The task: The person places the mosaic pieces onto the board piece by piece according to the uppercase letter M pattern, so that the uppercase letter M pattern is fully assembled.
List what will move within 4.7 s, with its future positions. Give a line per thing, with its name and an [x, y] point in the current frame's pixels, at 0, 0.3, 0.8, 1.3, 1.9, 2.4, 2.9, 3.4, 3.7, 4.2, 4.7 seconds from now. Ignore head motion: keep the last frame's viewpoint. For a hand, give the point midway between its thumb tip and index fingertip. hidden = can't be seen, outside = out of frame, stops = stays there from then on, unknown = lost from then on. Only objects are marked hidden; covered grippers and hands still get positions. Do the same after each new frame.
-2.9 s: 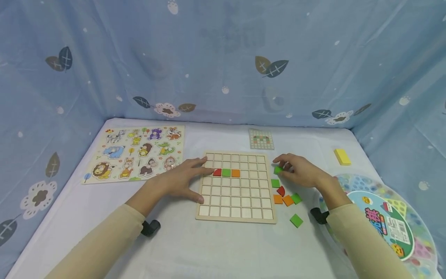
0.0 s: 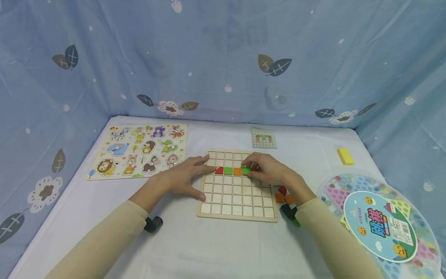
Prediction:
red quarter-circle mosaic tile: [282, 190] [282, 190] [282, 190] [282, 190] [282, 190] [282, 190] [283, 189] [284, 187] [285, 185] [285, 181] [283, 177]
right hand: [246, 171] [246, 171] [248, 171] [257, 170] [270, 174] [280, 178] [280, 184] [281, 183] [283, 181] [284, 177] [284, 170]

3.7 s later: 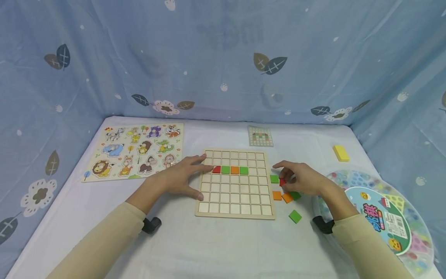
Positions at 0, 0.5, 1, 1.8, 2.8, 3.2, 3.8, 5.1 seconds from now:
red quarter-circle mosaic tile: [282, 182] [282, 178] [280, 174] [269, 167] [253, 170] stops
right hand: [280, 179] [281, 175] [281, 168] [270, 162] [252, 163] [250, 163] [249, 165] [252, 168]

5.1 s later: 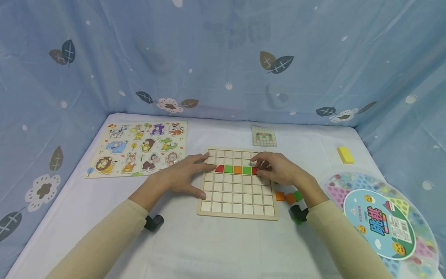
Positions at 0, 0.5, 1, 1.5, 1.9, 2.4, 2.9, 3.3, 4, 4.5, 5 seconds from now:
green square mosaic tile: [277, 180] [277, 180] [277, 180] [278, 179] [278, 180] [278, 178] [274, 173] [267, 170] [251, 167] [243, 163] [232, 164]
right hand: [256, 168] [264, 170] [274, 175] [277, 176] [278, 177] [279, 176] [275, 172] [269, 169] [253, 166] [243, 165] [233, 164]

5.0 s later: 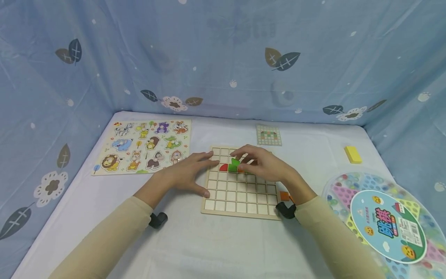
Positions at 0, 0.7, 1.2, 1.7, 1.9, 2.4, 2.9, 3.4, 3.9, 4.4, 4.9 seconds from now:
green square mosaic tile: [236, 163] [226, 170] [223, 174] stops
right hand: [237, 163] [225, 168] [220, 172] [220, 172] [220, 171] [223, 170] [224, 170] [244, 170] [261, 174] [274, 182] [281, 186]

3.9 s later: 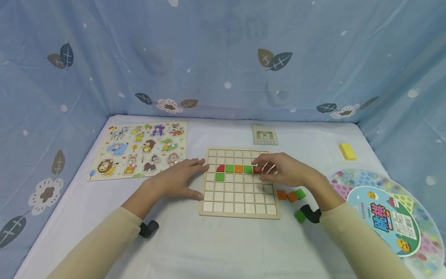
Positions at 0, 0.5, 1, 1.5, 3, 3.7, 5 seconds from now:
orange square mosaic tile: [282, 195] [282, 195] [282, 195] [282, 195] [278, 176] [258, 168] [228, 180]
right hand: [258, 173] [271, 181] [278, 185] [281, 187] [280, 177] [259, 170] [226, 181]

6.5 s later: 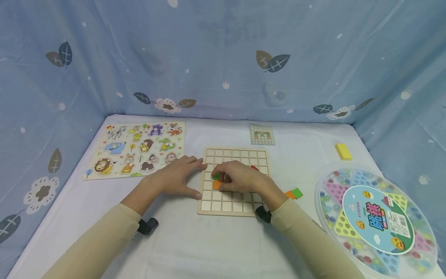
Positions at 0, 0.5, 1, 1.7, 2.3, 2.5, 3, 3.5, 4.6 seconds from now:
green square mosaic tile: [297, 193] [297, 193] [297, 193] [297, 193] [297, 193] [297, 193] [297, 193] [297, 193] [288, 183]
right hand: [216, 184] [223, 184] [245, 178] [273, 181] [286, 187] [288, 189] [296, 192] [297, 191] [290, 185]

